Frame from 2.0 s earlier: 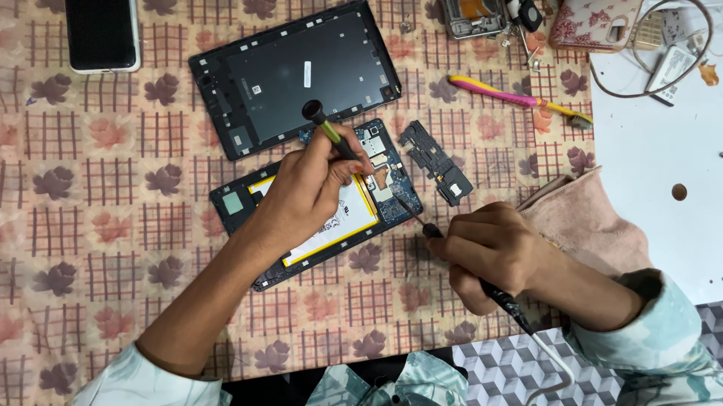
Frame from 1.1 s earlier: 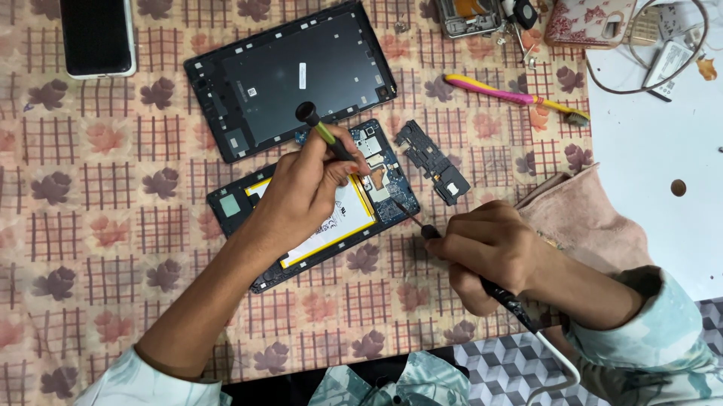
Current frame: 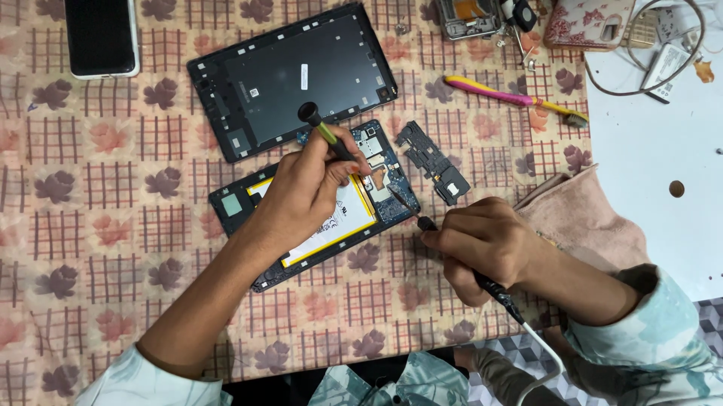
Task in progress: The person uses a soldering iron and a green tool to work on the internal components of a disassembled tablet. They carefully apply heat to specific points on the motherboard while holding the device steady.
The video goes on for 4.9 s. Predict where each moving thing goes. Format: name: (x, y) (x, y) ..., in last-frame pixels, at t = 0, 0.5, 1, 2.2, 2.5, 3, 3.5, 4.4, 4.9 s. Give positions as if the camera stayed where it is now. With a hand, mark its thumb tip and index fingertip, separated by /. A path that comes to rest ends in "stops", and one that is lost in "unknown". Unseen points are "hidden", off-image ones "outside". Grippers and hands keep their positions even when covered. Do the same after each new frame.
black soldering iron with white cord: (468, 267) (474, 264) (491, 254) (485, 257) (486, 258) (485, 257) (485, 257) (508, 223) (519, 161)
right hand: (461, 252)/(438, 235) (470, 251)/(444, 238) (480, 237)/(452, 234) (482, 247)/(451, 234) (479, 244)/(451, 233) (481, 246)/(454, 235) (476, 242)/(454, 237) (488, 198)/(464, 210) (514, 160)/(487, 173)

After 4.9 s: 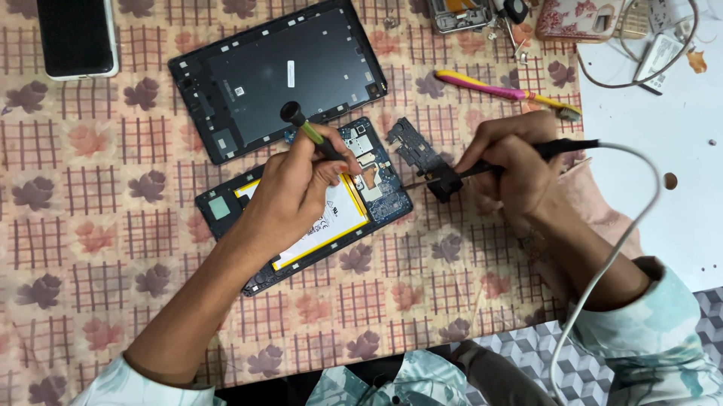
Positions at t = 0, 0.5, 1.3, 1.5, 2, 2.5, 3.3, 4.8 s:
black soldering iron with white cord: (506, 159) (501, 163) (502, 161) (500, 162) (503, 162) (502, 162) (503, 159) (465, 193)
right hand: (501, 158)/(475, 172) (496, 156)/(466, 174) (504, 150)/(474, 168) (501, 154)/(473, 170) (504, 150)/(472, 166) (505, 149)/(473, 169) (505, 147)/(473, 166) (454, 189)/(452, 181)

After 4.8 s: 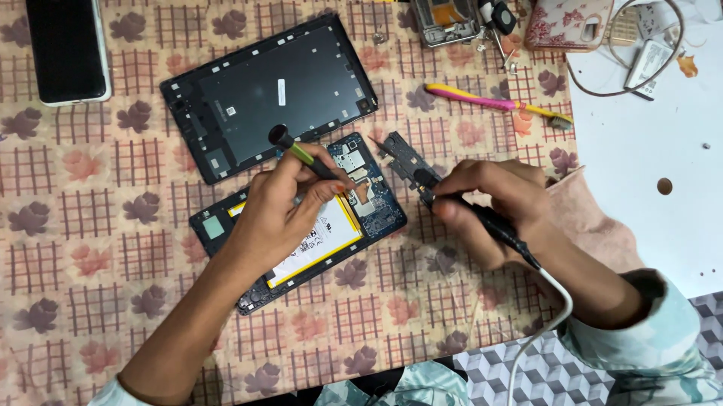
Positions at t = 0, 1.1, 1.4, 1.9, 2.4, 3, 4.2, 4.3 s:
black soldering iron with white cord: (461, 205) (536, 109) (487, 148) (505, 131) (497, 163) (497, 156) (539, 113) (541, 127)
yellow and pink toothbrush: (499, 104) (488, 125) (425, 126) (452, 170) (450, 197) (472, 187) (530, 151) (500, 129)
left hand: (338, 185)/(332, 167) (331, 178)/(327, 164) (330, 175)/(330, 163) (329, 174)/(329, 164) stops
right hand: (449, 202)/(448, 194) (490, 127)/(501, 112) (472, 211)/(461, 179) (488, 160)/(471, 141) (491, 195)/(469, 184) (478, 182)/(470, 173) (529, 104)/(491, 116) (526, 115)/(481, 128)

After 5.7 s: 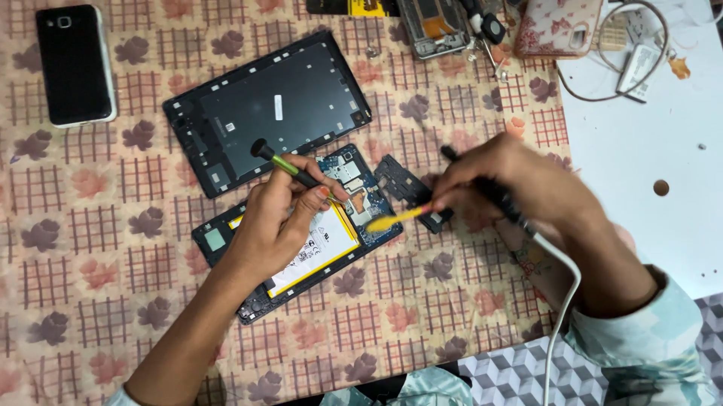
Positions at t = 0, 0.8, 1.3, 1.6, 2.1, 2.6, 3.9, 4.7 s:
black soldering iron with white cord: (479, 180) (486, 166) (489, 184) (489, 178) (478, 180) (478, 179) (484, 187) (495, 241)
yellow and pink toothbrush: (429, 208) (430, 186) (438, 215) (433, 205) (425, 206) (423, 206) (485, 100) (485, 100)
right hand: (450, 203)/(431, 195) (453, 192)/(443, 184) (458, 207)/(442, 195) (443, 210)/(432, 208) (445, 204)/(434, 195) (443, 198)/(433, 189) (463, 183)/(447, 189) (489, 248)/(442, 222)

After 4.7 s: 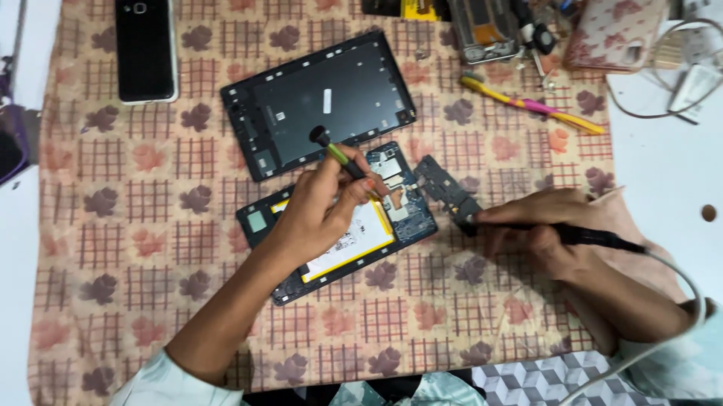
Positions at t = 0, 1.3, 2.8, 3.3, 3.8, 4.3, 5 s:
black soldering iron with white cord: (537, 231) (540, 238) (527, 241) (524, 248) (506, 274) (506, 275) (519, 265)
green and black screwdriver: (346, 161) (352, 162) (360, 168) stops
left hand: (368, 179)/(366, 169) (373, 181)/(370, 169) (381, 185)/(380, 177) stops
right hand: (534, 235)/(483, 214) (541, 224)/(514, 249) (510, 226)/(494, 248) (504, 236)/(492, 247) (484, 260)/(481, 264) (480, 261)/(479, 271) (505, 250)/(490, 261)

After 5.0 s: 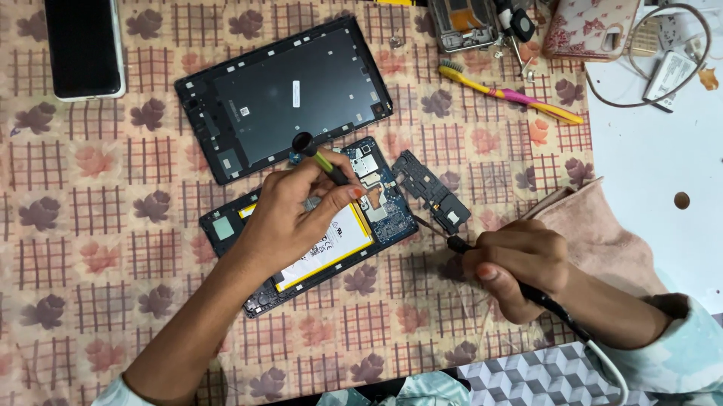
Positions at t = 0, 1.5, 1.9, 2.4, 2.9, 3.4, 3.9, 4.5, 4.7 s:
black soldering iron with white cord: (503, 274) (510, 259) (506, 262) (505, 262) (505, 266) (504, 263) (503, 262) (485, 242) (529, 197)
right hand: (489, 259)/(472, 268) (495, 248)/(480, 262) (489, 253)/(472, 259) (485, 252)/(472, 263) (483, 254)/(469, 261) (483, 252)/(469, 261) (484, 253)/(471, 260) (463, 237)/(473, 258) (514, 172)/(492, 219)

